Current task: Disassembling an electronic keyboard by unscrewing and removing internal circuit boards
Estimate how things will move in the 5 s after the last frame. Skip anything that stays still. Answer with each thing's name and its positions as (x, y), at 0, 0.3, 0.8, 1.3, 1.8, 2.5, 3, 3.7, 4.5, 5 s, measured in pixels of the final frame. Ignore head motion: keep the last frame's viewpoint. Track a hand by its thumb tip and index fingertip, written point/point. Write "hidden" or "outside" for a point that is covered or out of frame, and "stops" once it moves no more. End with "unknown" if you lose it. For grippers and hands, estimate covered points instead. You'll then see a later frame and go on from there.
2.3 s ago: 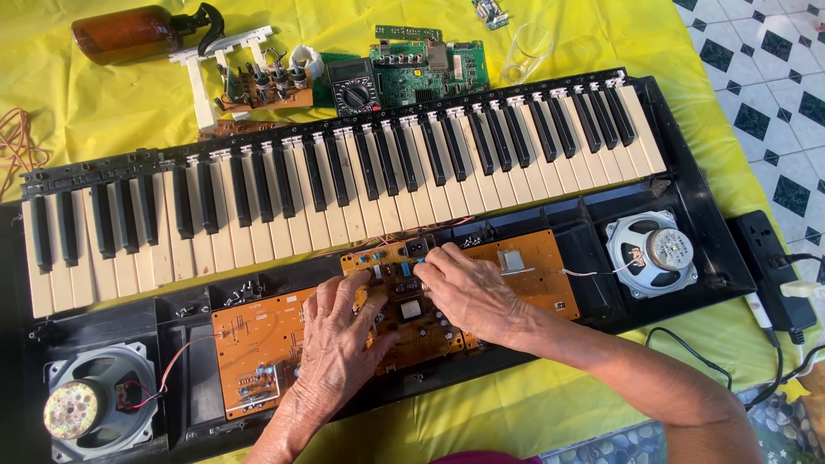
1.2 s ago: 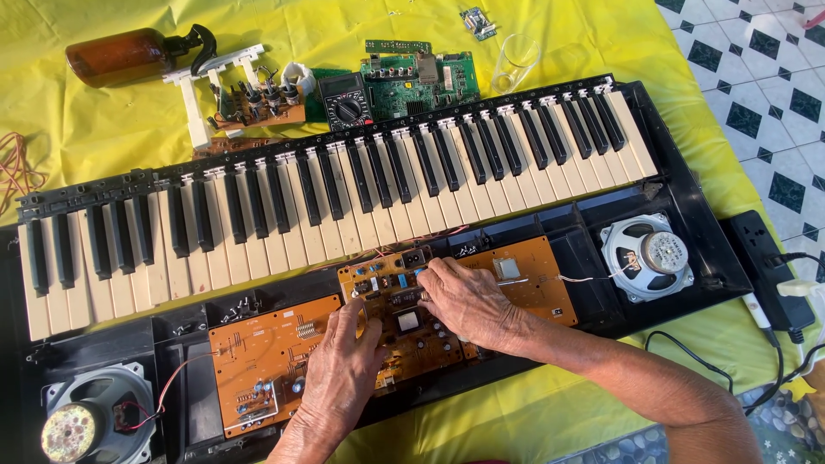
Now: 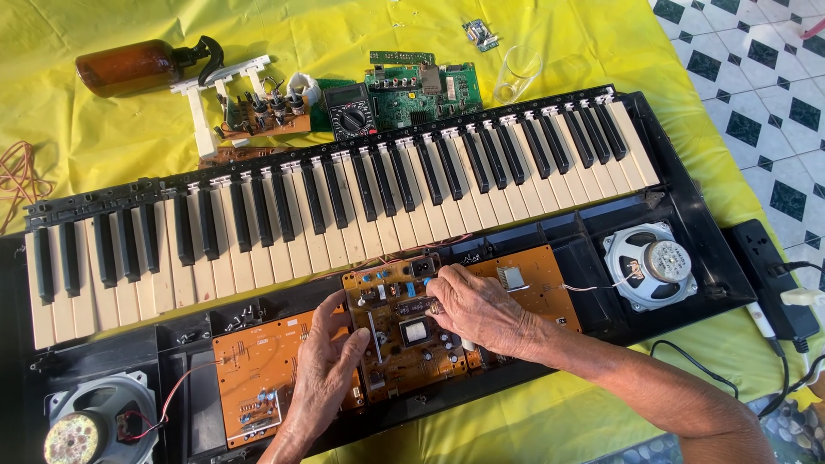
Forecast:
brown power supply circuit board with transformer: (407, 327) (407, 329) (403, 329) (404, 330) (404, 328) (404, 328) (400, 329) (399, 330) (396, 338) (310, 333)
slim silver metal wrench: (516, 290) (517, 292) (517, 290) (539, 308) (558, 328) (547, 329) (546, 329) (546, 342) (552, 357) (564, 252)
left hand: (362, 331)/(347, 293) (376, 339)/(356, 307) (373, 338)/(359, 309) (372, 338)/(358, 314) (374, 336)/(361, 314) (373, 337)/(360, 315) (369, 337)/(357, 316) (368, 339)/(354, 315) (362, 350)/(349, 325) (275, 372)/(247, 341)
right hand: (439, 310)/(438, 296) (432, 314)/(438, 297) (427, 311)/(434, 294) (449, 339)/(449, 333) (487, 363)/(472, 365) (471, 363)/(479, 367) (465, 366)/(471, 366) (471, 363)/(467, 374) (481, 382)/(468, 387) (479, 253)/(473, 245)

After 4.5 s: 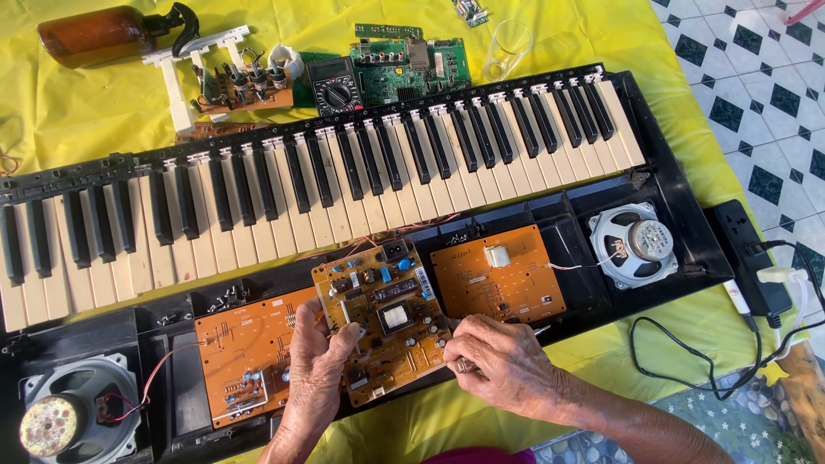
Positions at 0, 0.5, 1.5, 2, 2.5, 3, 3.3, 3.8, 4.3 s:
brown power supply circuit board with transformer: (384, 317) (296, 313) (392, 315) (391, 303) stops
slim silver metal wrench: (539, 331) (552, 230) (533, 293) (517, 275) (474, 238) (499, 239) (536, 252) (595, 272) (649, 290)
left hand: (350, 328)/(336, 304) (261, 350)/(231, 319) (353, 318)/(344, 295) (356, 307)/(347, 278) (353, 341)/(330, 289) (383, 366)/(386, 332) (445, 358)/(450, 324) (484, 363)/(498, 331) (476, 356)/(496, 338)
right hand: (469, 357)/(457, 362) (468, 232)/(461, 223) (427, 314)/(431, 289) (416, 280)/(423, 262) (393, 250)/(387, 233) (398, 249)/(393, 224) (517, 246)/(515, 224) (583, 270)/(590, 256) (553, 264)/(564, 265)

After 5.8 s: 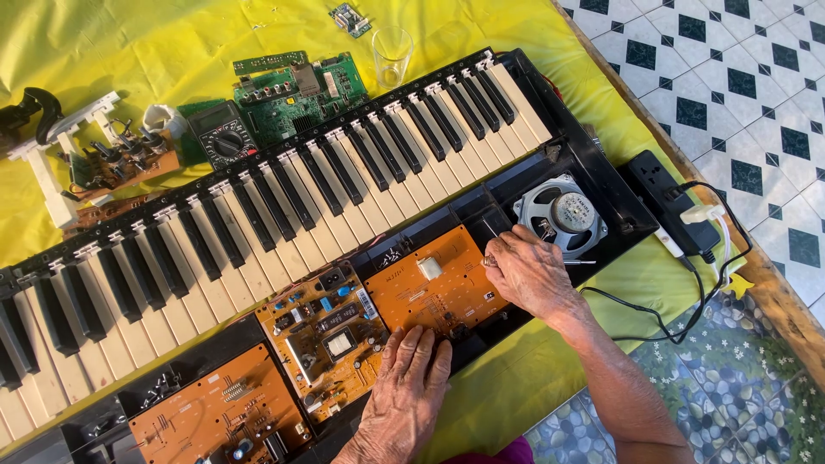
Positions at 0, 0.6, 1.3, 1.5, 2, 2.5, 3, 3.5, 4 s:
slim silver metal wrench: (577, 263) (578, 266) (505, 249) (503, 247) (506, 249) (507, 251) (507, 255) (506, 246) (505, 244)
left hand: (445, 376)/(446, 343) (441, 373)/(448, 342) (436, 384)/(445, 356) (437, 382)/(444, 355) (434, 384)/(442, 354) (433, 386)/(443, 360) (430, 387)/(444, 361) (446, 375)/(428, 343) (444, 375)/(429, 344)
right hand: (494, 266)/(498, 264) (490, 259)/(496, 261) (435, 276)/(427, 257) (426, 278)/(427, 261) (434, 274)/(432, 264) (429, 277)/(429, 262) (425, 286)/(425, 258) (432, 279)/(431, 268) (426, 279)/(427, 267)

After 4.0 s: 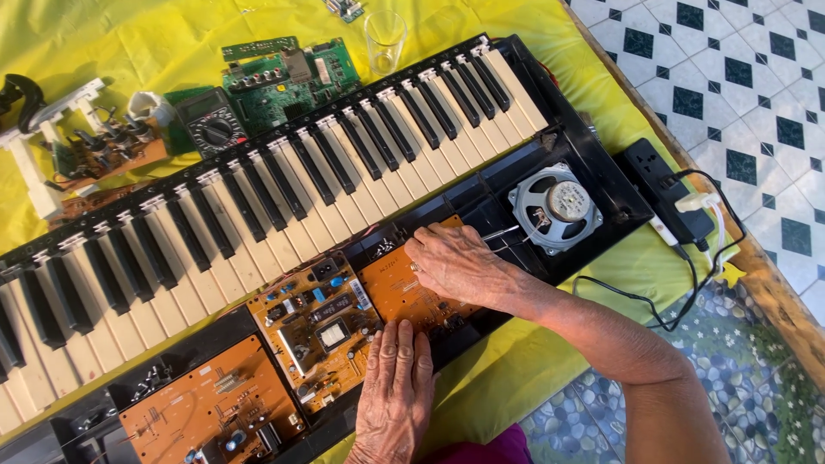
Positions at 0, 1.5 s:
left hand: (438, 365)/(423, 334) (434, 363)/(449, 345)
right hand: (420, 269)/(421, 257) (578, 254)/(588, 244)

